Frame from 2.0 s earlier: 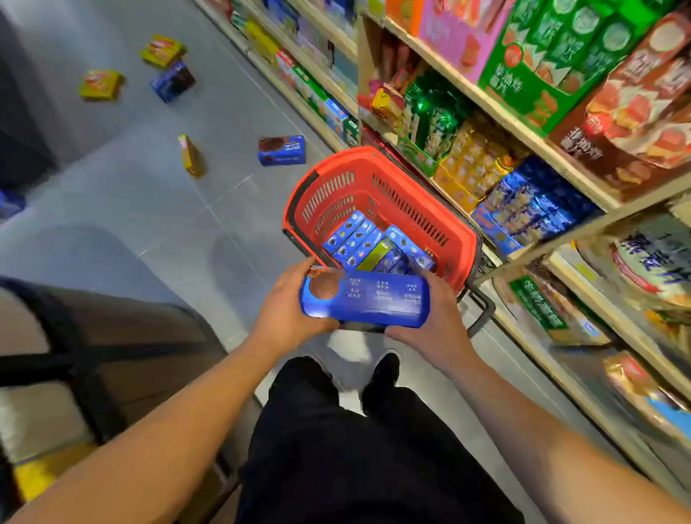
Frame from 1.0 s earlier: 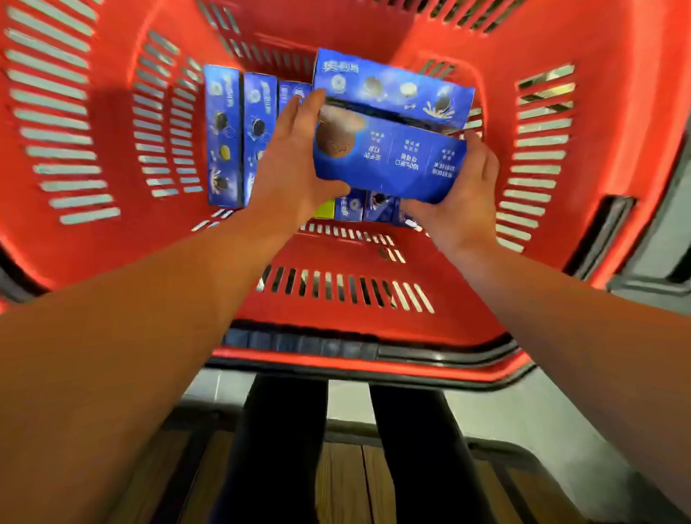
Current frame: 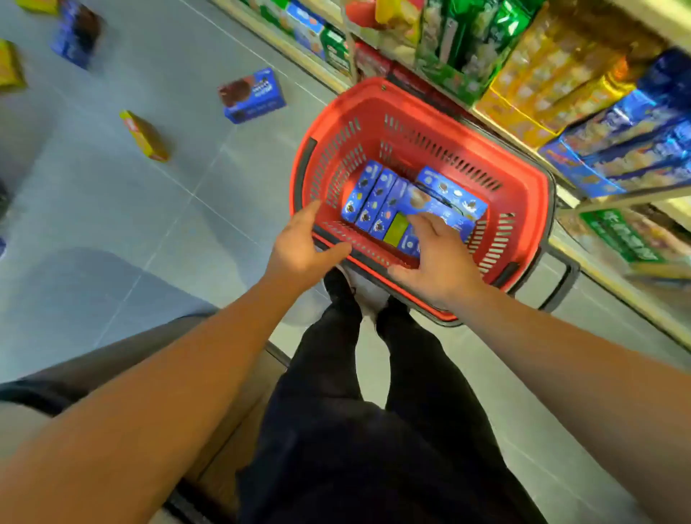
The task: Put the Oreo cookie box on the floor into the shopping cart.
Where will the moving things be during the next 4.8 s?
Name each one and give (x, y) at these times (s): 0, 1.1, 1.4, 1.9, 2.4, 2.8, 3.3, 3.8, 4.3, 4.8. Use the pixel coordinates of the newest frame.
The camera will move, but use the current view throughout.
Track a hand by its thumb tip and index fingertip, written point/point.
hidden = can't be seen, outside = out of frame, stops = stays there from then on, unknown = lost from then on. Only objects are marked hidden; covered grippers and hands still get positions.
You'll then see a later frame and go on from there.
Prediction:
blue chocolate Oreo box: (252, 95) (252, 95) (252, 95) (252, 95) (249, 94) (246, 97) outside outside outside outside
left hand: (351, 245)/(321, 203) outside outside (140, 62)/(122, 47) (236, 113)/(226, 82) (235, 109)/(229, 83) outside outside outside outside
right hand: (390, 268)/(411, 216) (64, 144)/(62, 59) (87, 67)/(94, 1) (174, 59)/(190, 29) (252, 109)/(250, 75) (252, 105)/(250, 77) (156, 10)/outside outside outside outside

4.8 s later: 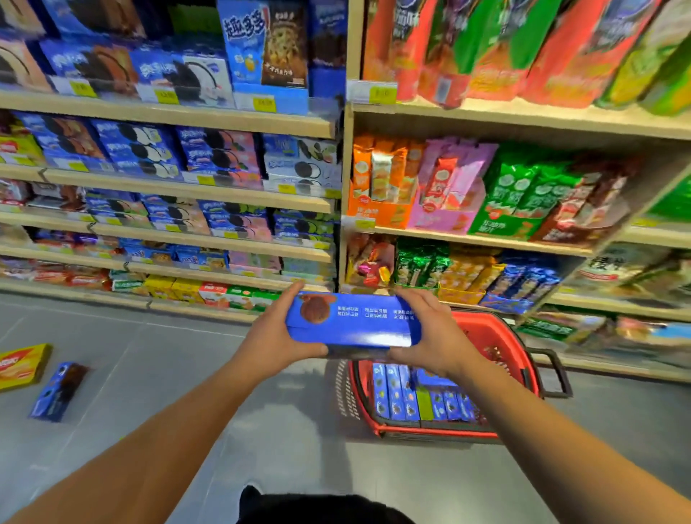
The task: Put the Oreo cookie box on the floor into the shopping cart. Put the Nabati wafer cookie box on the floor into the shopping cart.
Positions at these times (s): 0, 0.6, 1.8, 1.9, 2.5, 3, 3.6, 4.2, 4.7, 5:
blue chocolate Oreo box: (353, 322) (480, 304) (477, 380) (469, 388) (454, 402) stops
left hand: (330, 353)/(306, 283) (456, 323)/(438, 262) (474, 388)/(445, 363) (462, 396)/(432, 369) (449, 409)/(423, 382) (452, 368)/(431, 345) (409, 401)/(356, 380) outside outside outside
right hand: (385, 352)/(394, 289) (515, 333)/(541, 276) (507, 394)/(508, 360) (496, 398)/(502, 370) (475, 408)/(482, 384) (492, 379)/(490, 343) (437, 380)/(399, 330) outside/(184, 480) outside/(82, 475) (53, 477)/(59, 427)

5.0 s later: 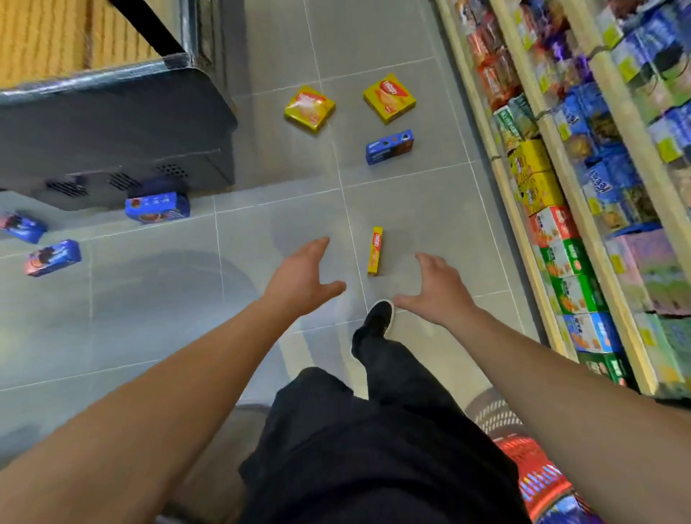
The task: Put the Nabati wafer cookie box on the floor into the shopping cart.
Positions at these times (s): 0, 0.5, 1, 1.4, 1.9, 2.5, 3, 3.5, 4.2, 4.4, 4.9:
yellow Nabati wafer box: (375, 251) (375, 251) (375, 251) (372, 254) (375, 251) (460, 211) (530, 257) (592, 485) outside outside outside
left hand: (345, 281)/(324, 233) (372, 197)/(373, 165) (369, 205)/(381, 187) (367, 238)/(385, 224) (375, 233)/(381, 225) (457, 162)/(467, 155) (571, 182)/(597, 177) (675, 459)/outside outside outside outside
right hand: (392, 300)/(420, 258) (403, 218)/(430, 201) (383, 222)/(402, 224) (365, 255)/(381, 259) (381, 254)/(387, 252) (486, 197)/(514, 206) (570, 258)/(592, 302) outside outside outside outside

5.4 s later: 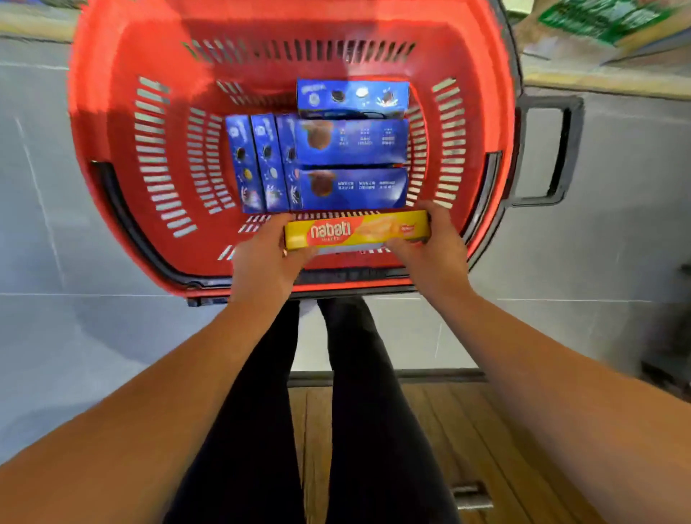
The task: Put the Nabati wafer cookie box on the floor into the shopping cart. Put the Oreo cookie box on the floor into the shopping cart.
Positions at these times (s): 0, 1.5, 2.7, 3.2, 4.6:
left hand: (317, 248)/(299, 224) outside outside outside outside
right hand: (393, 241)/(414, 209) outside/(149, 382) outside outside outside

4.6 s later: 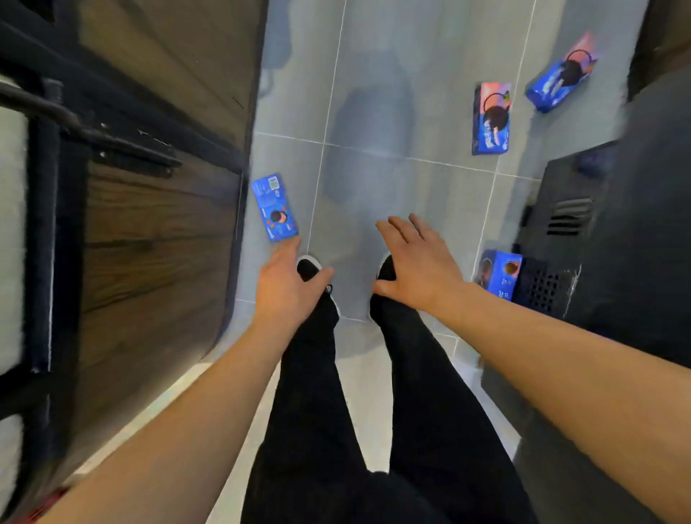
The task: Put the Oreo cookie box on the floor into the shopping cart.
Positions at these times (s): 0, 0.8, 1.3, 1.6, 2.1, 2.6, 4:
slim blue Oreo box: (275, 207) (274, 207) (296, 219) (321, 245) (279, 266) outside outside
left hand: (327, 267)/(296, 236) (301, 228)/(264, 228) (298, 240)/(288, 233) (299, 255)/(304, 240) (272, 340)/(177, 299) outside outside
right hand: (371, 280)/(382, 216) (324, 241)/(325, 216) (321, 233)/(311, 197) (346, 238)/(319, 207) (310, 282)/(266, 244) outside outside

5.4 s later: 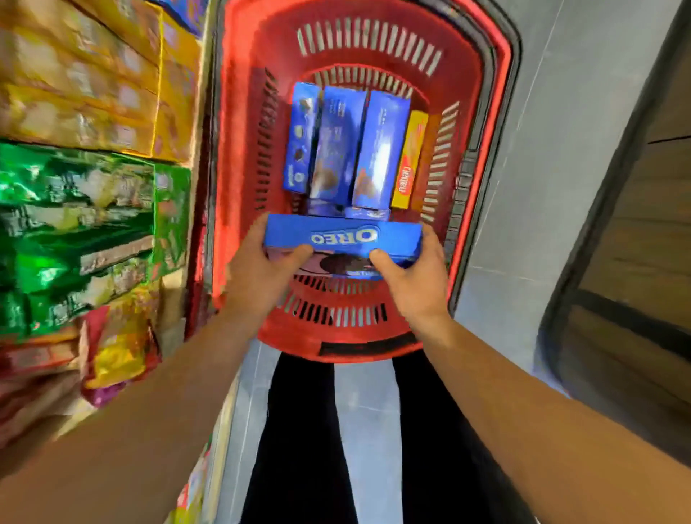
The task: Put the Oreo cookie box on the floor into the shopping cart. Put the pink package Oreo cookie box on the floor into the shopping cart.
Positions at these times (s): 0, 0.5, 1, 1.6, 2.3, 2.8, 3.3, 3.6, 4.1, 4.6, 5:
slim blue Oreo box: (342, 244) (361, 228) (360, 212) (360, 212) hidden hidden hidden hidden hidden hidden hidden
left hand: (310, 245)/(284, 220) (330, 226)/(303, 199) (334, 250)/(316, 217) outside/(527, 508) outside outside outside outside outside outside outside
right hand: (372, 252)/(397, 227) (371, 231)/(405, 213) (366, 267)/(401, 235) outside outside outside outside outside outside outside outside

